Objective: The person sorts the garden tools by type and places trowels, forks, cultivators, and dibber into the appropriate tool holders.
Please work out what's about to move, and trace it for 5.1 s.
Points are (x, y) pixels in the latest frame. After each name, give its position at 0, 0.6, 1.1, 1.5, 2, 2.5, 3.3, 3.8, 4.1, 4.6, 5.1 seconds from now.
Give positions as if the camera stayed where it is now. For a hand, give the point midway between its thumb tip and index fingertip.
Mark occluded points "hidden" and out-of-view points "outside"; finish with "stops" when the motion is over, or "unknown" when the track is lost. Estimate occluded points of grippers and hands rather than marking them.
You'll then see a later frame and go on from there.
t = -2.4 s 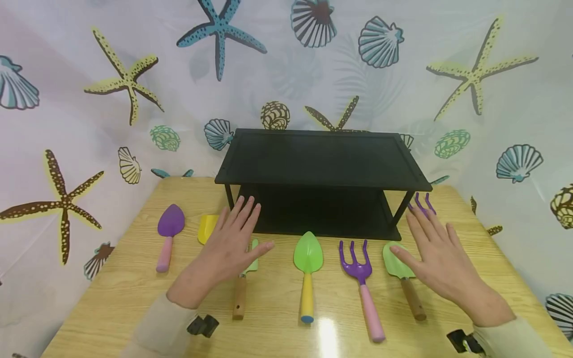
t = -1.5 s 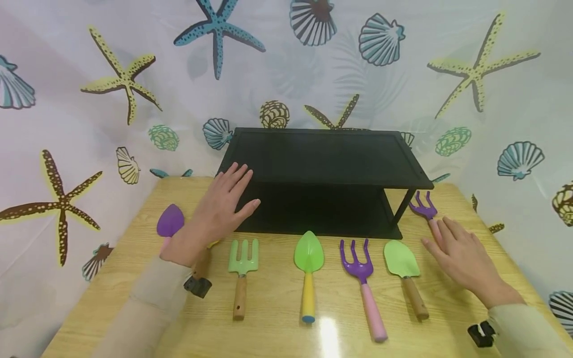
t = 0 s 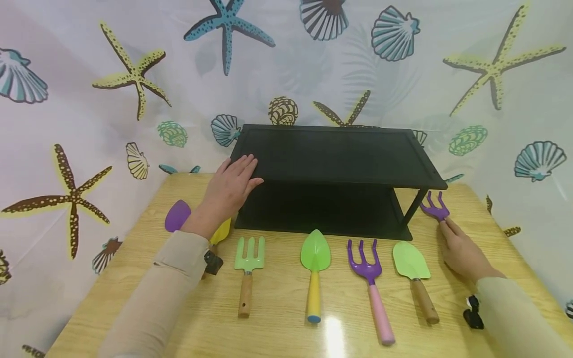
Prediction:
purple cultivator with pink handle: (441, 220) (442, 220) (441, 217) (439, 217) (442, 217) (447, 209) (458, 188) (457, 167) (447, 158) (422, 150) (407, 152)
right hand: (435, 228) (436, 226) (437, 223) (435, 224) (436, 223) (441, 215) (453, 195) (453, 178) (443, 169) (417, 161) (401, 161)

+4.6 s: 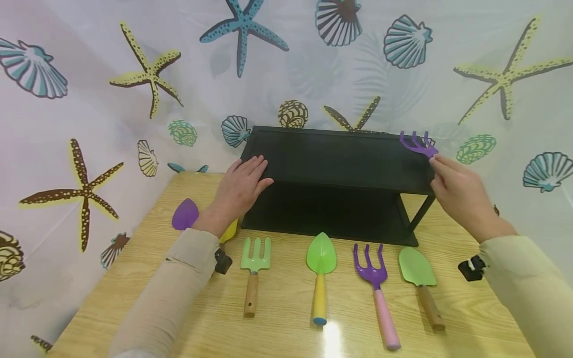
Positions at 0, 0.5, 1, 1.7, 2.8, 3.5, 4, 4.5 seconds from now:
purple cultivator with pink handle: (432, 156) (417, 157) stops
right hand: (427, 167) (410, 166) (407, 165) (426, 168) (446, 204) (441, 250) (429, 271) (415, 285)

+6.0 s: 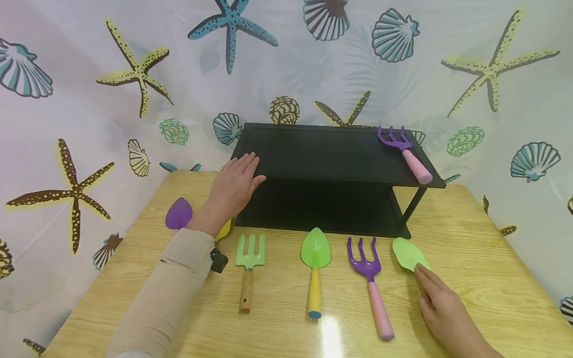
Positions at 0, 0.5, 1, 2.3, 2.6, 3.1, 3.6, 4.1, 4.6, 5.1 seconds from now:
light green trowel with wooden handle: (421, 271) (412, 253) (400, 233) (385, 211) (383, 207) (378, 203) stops
right hand: (413, 273) (404, 257) (393, 238) (378, 214) (374, 209) (372, 208) (369, 208) (369, 208) (371, 211) (378, 219)

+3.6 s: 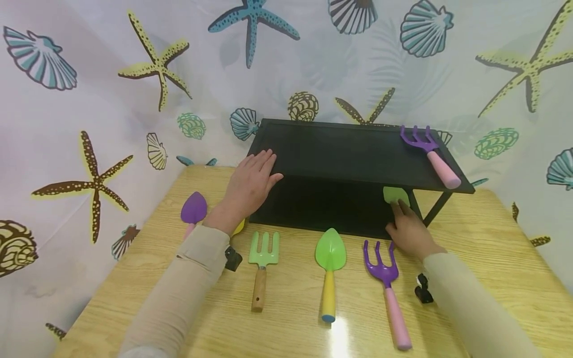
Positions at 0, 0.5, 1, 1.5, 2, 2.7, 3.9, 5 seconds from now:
right hand: (388, 210) (388, 211) (391, 214) (398, 223) (403, 239) (405, 264) (375, 304) (386, 304)

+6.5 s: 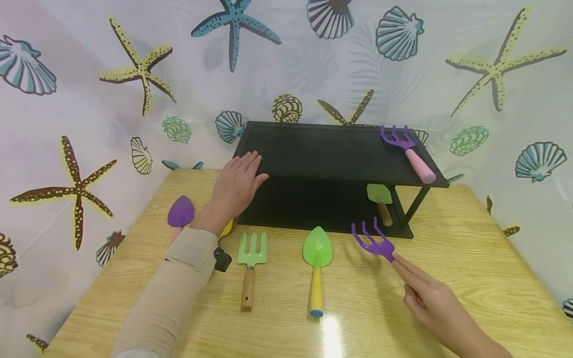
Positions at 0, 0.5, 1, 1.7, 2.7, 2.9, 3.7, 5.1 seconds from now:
purple cultivator with pink handle: (393, 261) (395, 250) (397, 239) (397, 206) (381, 160) (377, 155) (368, 146) (359, 145)
right hand: (394, 269) (398, 261) (401, 251) (400, 217) (377, 170) (372, 165) (361, 153) (348, 155)

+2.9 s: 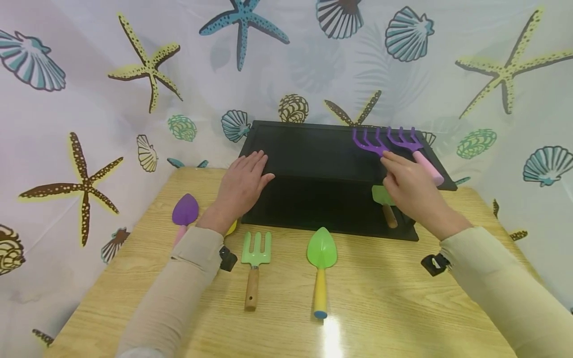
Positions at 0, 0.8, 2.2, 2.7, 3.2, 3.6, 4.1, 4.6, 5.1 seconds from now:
purple cultivator with pink handle: (384, 156) (375, 147) (366, 146) stops
right hand: (380, 166) (368, 154) (355, 155) (372, 152) (409, 154) (422, 170) (421, 174) (416, 174) unknown

